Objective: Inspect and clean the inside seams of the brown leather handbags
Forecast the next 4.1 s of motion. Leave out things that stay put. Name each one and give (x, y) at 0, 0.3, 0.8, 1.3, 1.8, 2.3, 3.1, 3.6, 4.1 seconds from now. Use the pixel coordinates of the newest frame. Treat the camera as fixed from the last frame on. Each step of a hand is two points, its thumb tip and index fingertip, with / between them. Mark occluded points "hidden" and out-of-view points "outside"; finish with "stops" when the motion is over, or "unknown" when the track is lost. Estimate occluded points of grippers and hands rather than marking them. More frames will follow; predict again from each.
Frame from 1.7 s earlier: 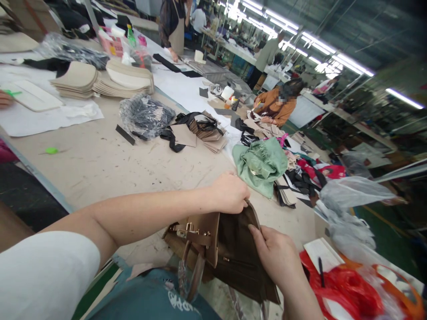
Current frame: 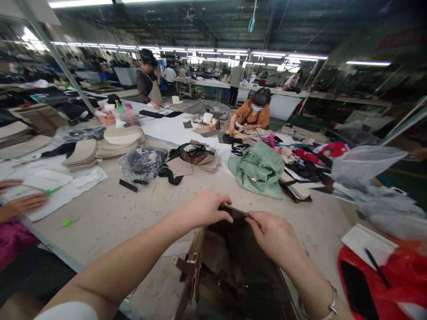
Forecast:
brown leather handbag: (234, 271) (236, 269) (237, 259) (234, 256) (233, 252) (234, 250) (235, 247) (237, 252) (232, 265)
left hand: (232, 220)/(230, 206) (232, 212)/(232, 212) (232, 207)/(231, 210) (232, 206)/(227, 211) (233, 211)/(237, 203) (232, 205)/(235, 207) (226, 202)/(227, 205) (225, 199)/(224, 204) (225, 202)/(227, 200)
right hand: (251, 219)/(248, 221) (253, 218)/(248, 218) (253, 214)/(248, 216) (241, 211)/(241, 212) (241, 208)/(243, 217) (240, 208)/(245, 218) (240, 207)/(245, 217) (242, 207)/(238, 204) (242, 206)/(245, 213)

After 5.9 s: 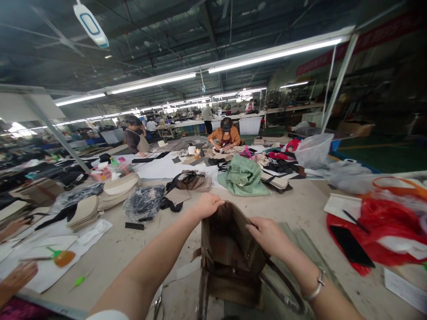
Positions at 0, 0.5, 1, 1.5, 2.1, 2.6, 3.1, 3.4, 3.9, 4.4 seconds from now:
brown leather handbag: (232, 249) (231, 248) (227, 247) (229, 245) (229, 246) (229, 247) (229, 244) (229, 242) (227, 240) (230, 245)
left hand: (223, 202)/(219, 206) (228, 204)/(227, 206) (224, 207)/(225, 203) (211, 207)/(210, 205) (212, 204)/(210, 207) (211, 203)/(210, 207) (214, 202)/(212, 205) (214, 202)/(212, 207) (199, 198)/(207, 197) (201, 314)/(201, 280)
right hand: (249, 225)/(244, 228) (248, 225)/(245, 229) (246, 222)/(245, 228) (229, 206)/(231, 204) (221, 206)/(222, 200) (218, 203)/(221, 204) (219, 193)/(216, 195) (218, 195)/(221, 201) (242, 194)/(235, 200) (262, 283)/(253, 275)

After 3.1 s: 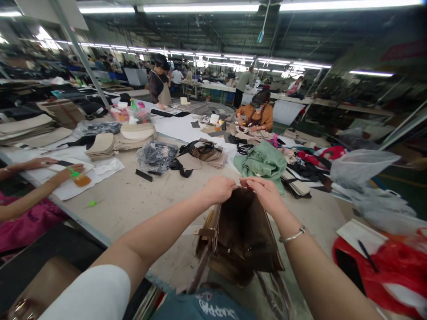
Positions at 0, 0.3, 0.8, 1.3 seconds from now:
left hand: (236, 187)/(231, 189) (236, 187)/(230, 191) (222, 178)/(228, 179) (198, 288)/(202, 256)
right hand: (248, 182)/(241, 181) (246, 183)/(245, 189) (275, 192)/(260, 193) (266, 288)/(255, 272)

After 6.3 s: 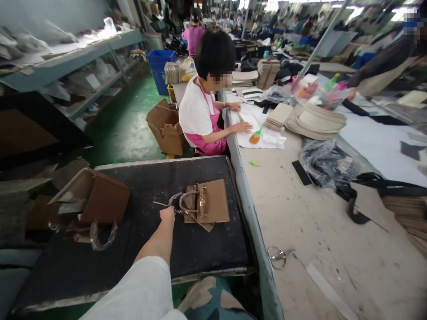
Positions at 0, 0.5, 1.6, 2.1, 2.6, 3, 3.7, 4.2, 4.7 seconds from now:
brown leather handbag: (206, 204) (235, 213) hidden outside outside outside outside outside outside
left hand: (176, 199)/(177, 200) (235, 178)/(236, 190) unknown

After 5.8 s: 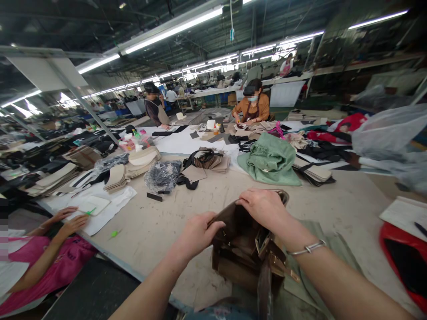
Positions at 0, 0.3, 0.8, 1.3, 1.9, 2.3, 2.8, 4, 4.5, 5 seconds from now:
brown leather handbag: (248, 236) (248, 237) (243, 237) (246, 233) (247, 234) (248, 232) (247, 232) (252, 235) (263, 232) (252, 249)
left hand: (223, 224)/(221, 222) (232, 208)/(227, 212) (229, 208)/(225, 214) (229, 208)/(227, 212) (243, 198)/(235, 202) (242, 197)/(234, 203) (242, 199)/(235, 204) (254, 193)/(250, 195) unknown
right hand: (239, 201)/(244, 204) (239, 200)/(245, 201) (251, 196)/(246, 188) (249, 193)/(252, 196) (250, 192)/(256, 195) (260, 194)/(260, 191) (257, 190)/(261, 192) (262, 263)/(274, 226) (306, 231)/(286, 200) (287, 232)/(263, 218)

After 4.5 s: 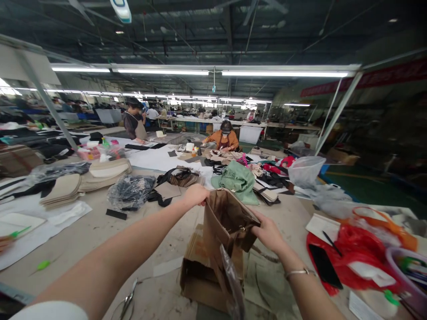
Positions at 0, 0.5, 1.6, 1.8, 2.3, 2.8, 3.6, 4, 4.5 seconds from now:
brown leather handbag: (229, 233) (220, 245) (222, 244) (222, 244) (223, 244) (221, 246) (220, 250) stops
right hand: (256, 228)/(245, 207) (245, 231)/(229, 221) (238, 220)/(234, 214) (237, 217)/(235, 219) (240, 215)/(237, 218) (231, 212)/(231, 217) (235, 221)/(238, 228) (235, 221)/(236, 226) (231, 217)/(237, 225)

